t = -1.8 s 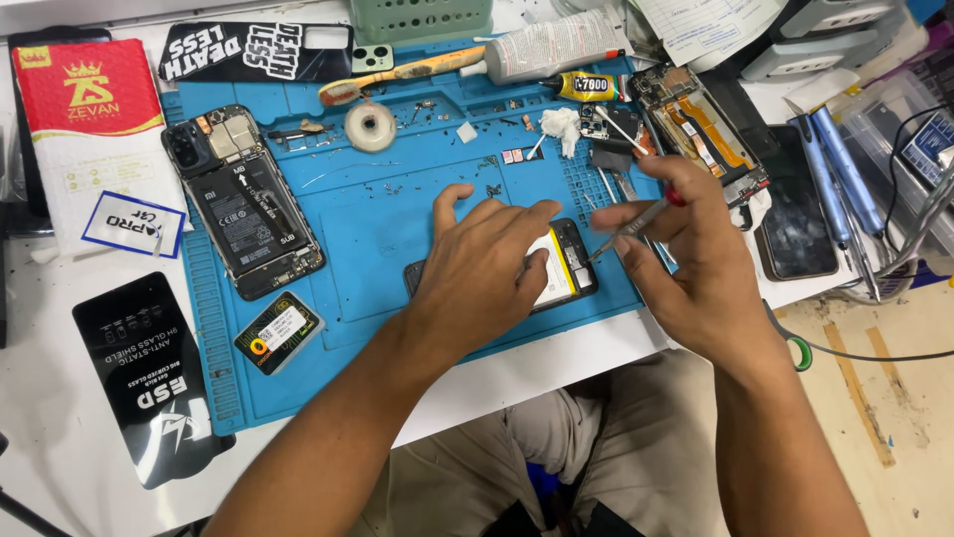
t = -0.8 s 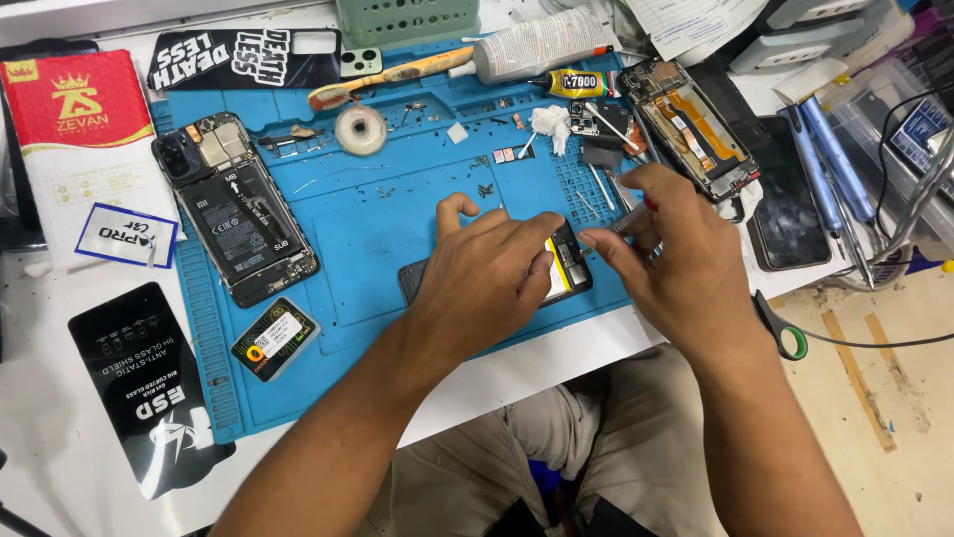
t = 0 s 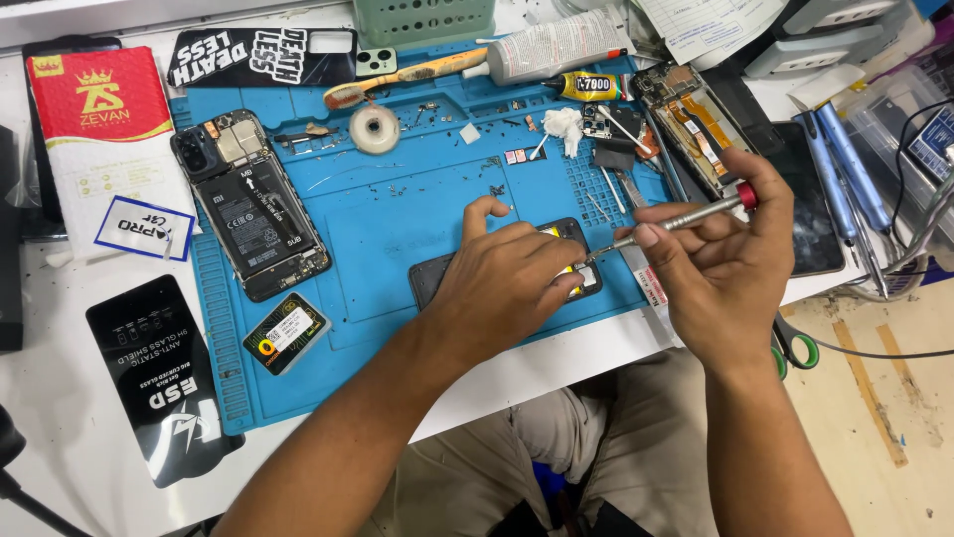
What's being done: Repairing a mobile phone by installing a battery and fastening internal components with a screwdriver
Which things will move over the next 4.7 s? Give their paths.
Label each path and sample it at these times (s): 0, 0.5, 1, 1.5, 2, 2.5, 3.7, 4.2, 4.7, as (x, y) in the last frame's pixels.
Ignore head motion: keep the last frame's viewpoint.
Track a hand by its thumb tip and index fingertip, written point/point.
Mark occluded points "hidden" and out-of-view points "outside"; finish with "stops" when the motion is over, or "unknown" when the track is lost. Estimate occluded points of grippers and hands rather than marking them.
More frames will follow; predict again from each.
silver precision screwdriver with red cap: (674, 224) (674, 228) (702, 234) (697, 238) (701, 246) (728, 247) (730, 251) (688, 262) (660, 269)
opened black phone with white and yellow battery: (505, 272) (506, 272) (509, 270) (507, 268) (517, 265) (542, 273) (531, 278) (509, 274) (509, 271)
left hand: (578, 277)/(574, 265) (585, 267)/(585, 271) (571, 247)/(581, 274) (568, 249)/(575, 276) (577, 247)/(572, 278) (591, 256)/(588, 282) (584, 255)/(592, 238) (557, 272)/(566, 235) (559, 271)/(566, 235)
right hand: (646, 227)/(725, 161) (648, 227)/(722, 171) (684, 228)/(773, 182) (670, 237)/(768, 193) (665, 254)/(768, 205) (691, 254)/(786, 203) (697, 259)/(790, 202) (661, 274)/(728, 212) (641, 287)/(671, 231)

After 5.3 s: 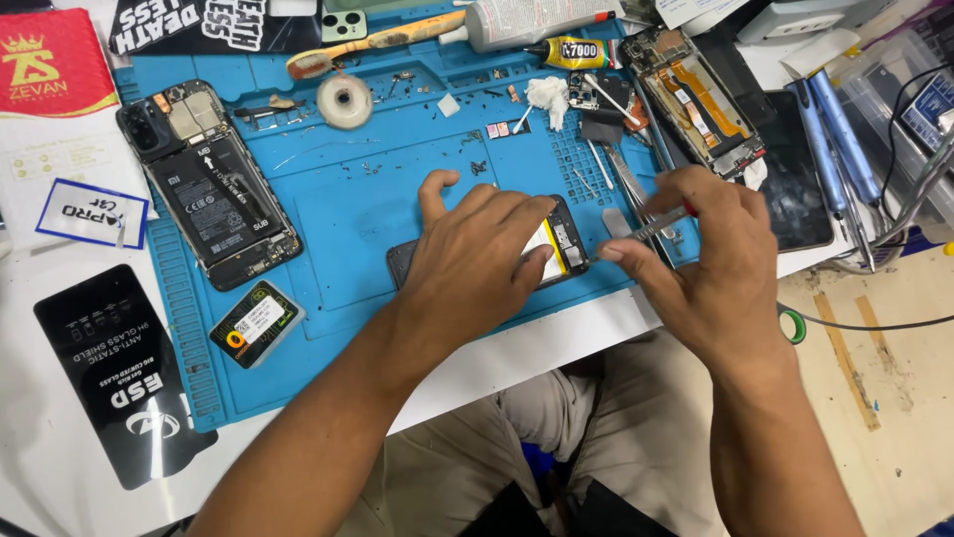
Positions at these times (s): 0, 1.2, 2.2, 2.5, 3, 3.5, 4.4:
silver precision screwdriver with red cap: (645, 231) (657, 241) (681, 254) (692, 253) (697, 249) (698, 248) (701, 260)
left hand: (540, 252)/(548, 209) (570, 277)/(575, 256) (572, 279)/(579, 300) (570, 268)/(566, 297) (569, 254)/(566, 289) (566, 251)/(569, 289) (561, 245)/(560, 282)
right hand: (603, 248)/(659, 198) (627, 259)/(687, 190) (659, 271)/(725, 204) (671, 269)/(749, 208) (684, 265)/(773, 207) (685, 263)/(773, 207) (676, 270)/(781, 237)

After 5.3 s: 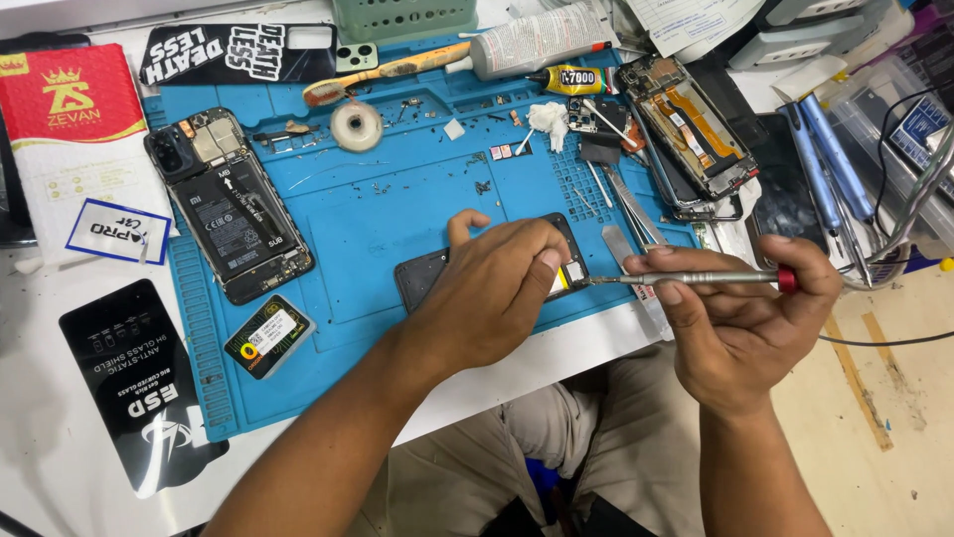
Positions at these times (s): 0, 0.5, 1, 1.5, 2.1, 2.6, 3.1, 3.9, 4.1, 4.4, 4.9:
silver precision screwdriver with red cap: (693, 277) (659, 273) (645, 276) (623, 261) (630, 252) (628, 256) (619, 268) (681, 272) (681, 275) (687, 274) (704, 273)
left hand: (546, 249)/(562, 272) (538, 267)/(539, 267) (538, 267)/(537, 267) (540, 270)/(538, 265) (539, 270)/(539, 260) (545, 312)/(524, 228) (534, 314)/(523, 218) (568, 286)/(596, 273) (575, 295)/(589, 293) (579, 291)/(578, 302) (581, 279)/(587, 300)
right hand: (668, 286)/(759, 256) (637, 287)/(694, 236) (629, 291)/(672, 237) (607, 279)/(620, 218) (590, 268)/(646, 212) (612, 278)/(636, 204) (607, 287)/(626, 225) (660, 291)/(748, 224) (658, 296)/(747, 226) (666, 294)/(759, 227) (682, 289)/(787, 232)

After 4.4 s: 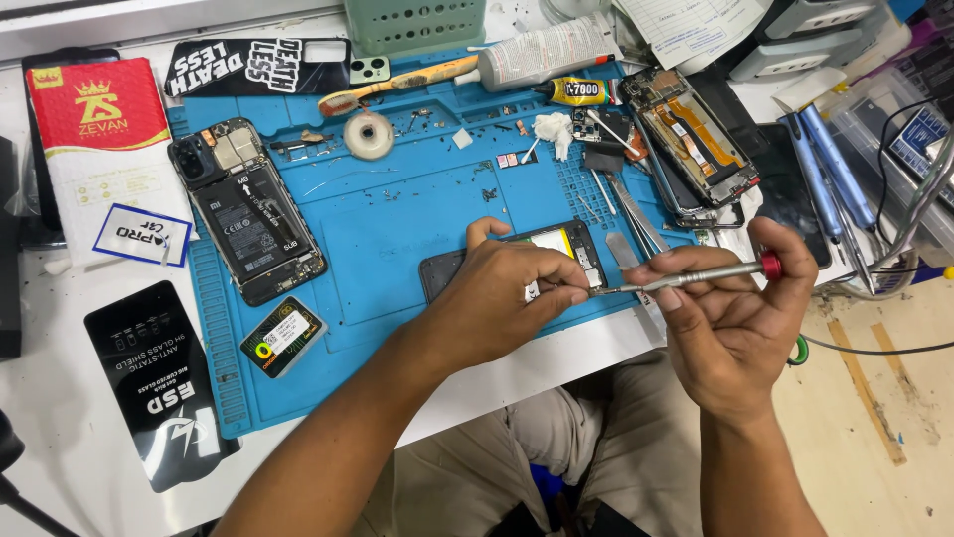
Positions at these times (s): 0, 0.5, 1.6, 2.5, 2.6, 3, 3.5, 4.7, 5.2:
silver precision screwdriver with red cap: (689, 277) (704, 276) (556, 292) (512, 289) (522, 287) (510, 297) (514, 298) (589, 264) (599, 277)
left hand: (583, 294)/(583, 305) (585, 282)/(592, 303) (464, 305)/(455, 244) (461, 342)/(451, 271) (477, 323)/(455, 269) (460, 259)/(457, 274) (470, 268)/(464, 273) (507, 300)/(500, 302) (497, 287)/(502, 299)
right hand: (668, 296)/(757, 232) (684, 292)/(785, 237) (548, 314)/(582, 238) (509, 306)/(509, 248) (495, 301)/(530, 250) (509, 312)/(498, 253) (472, 331)/(513, 266) (573, 275)/(630, 210) (586, 287)/(652, 230)

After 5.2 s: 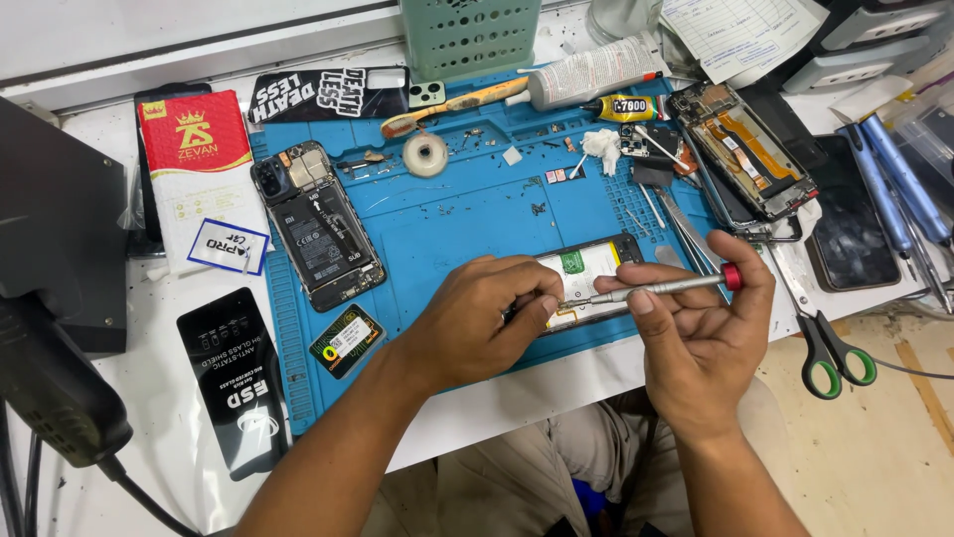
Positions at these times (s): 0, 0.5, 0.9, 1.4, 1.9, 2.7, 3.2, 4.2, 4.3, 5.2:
silver precision screwdriver with red cap: (653, 289) (664, 288) (658, 297) (599, 285) (574, 275) (545, 255) (556, 250) (588, 260) (593, 262) (652, 259)
left hand: (552, 298)/(556, 309) (550, 299)/(556, 305) (549, 297)/(546, 311) (489, 261)/(509, 246) (492, 264)/(507, 247) (494, 266)/(509, 245) (501, 271)/(515, 251) (507, 290)/(532, 276) (513, 290)/(538, 275) (528, 277)/(525, 277)
right hand: (640, 299)/(707, 244) (659, 294)/(734, 245) (644, 302)/(725, 259) (591, 295)/(637, 249) (566, 284)/(601, 236) (533, 272)/(534, 214) (520, 275)/(541, 209) (576, 279)/(609, 211) (582, 281)/(623, 212) (635, 272)/(717, 213)

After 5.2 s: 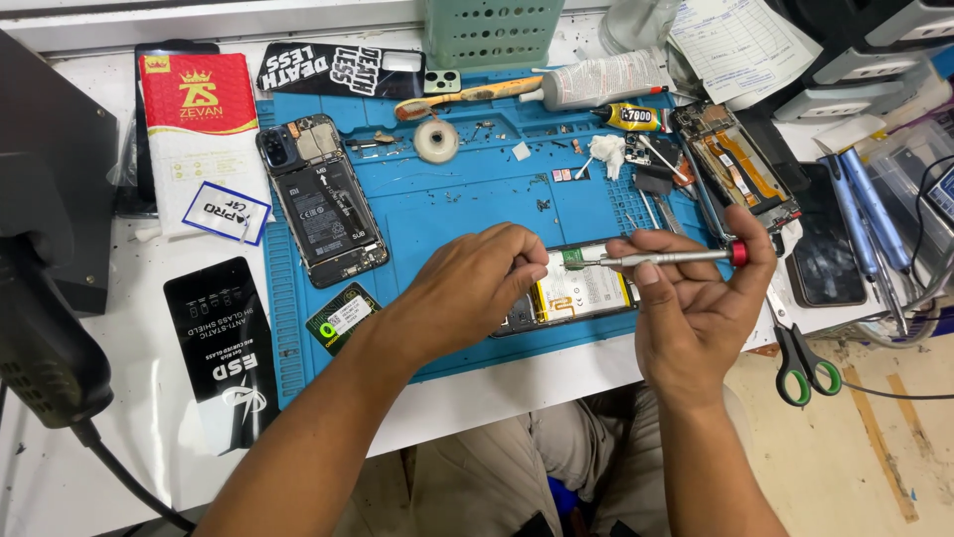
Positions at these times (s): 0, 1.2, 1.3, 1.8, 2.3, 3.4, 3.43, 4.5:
silver precision screwdriver with red cap: (662, 258) (604, 248) (591, 247) (575, 242) (558, 236) (561, 225) (560, 222) (523, 174)
left hand: (538, 268)/(533, 268) (502, 243)/(529, 225) (493, 245)/(518, 224) (502, 259)/(505, 260) (504, 263)/(504, 261) (496, 254)/(487, 264) (497, 253)/(486, 266) (473, 258)/(423, 295)
right hand: (645, 269)/(727, 218) (593, 261)/(648, 205) (581, 260)/(628, 204) (564, 256)/(602, 197) (550, 250)/(564, 182) (521, 236)/(563, 187) (528, 236)/(561, 183) (522, 174)/(555, 147)

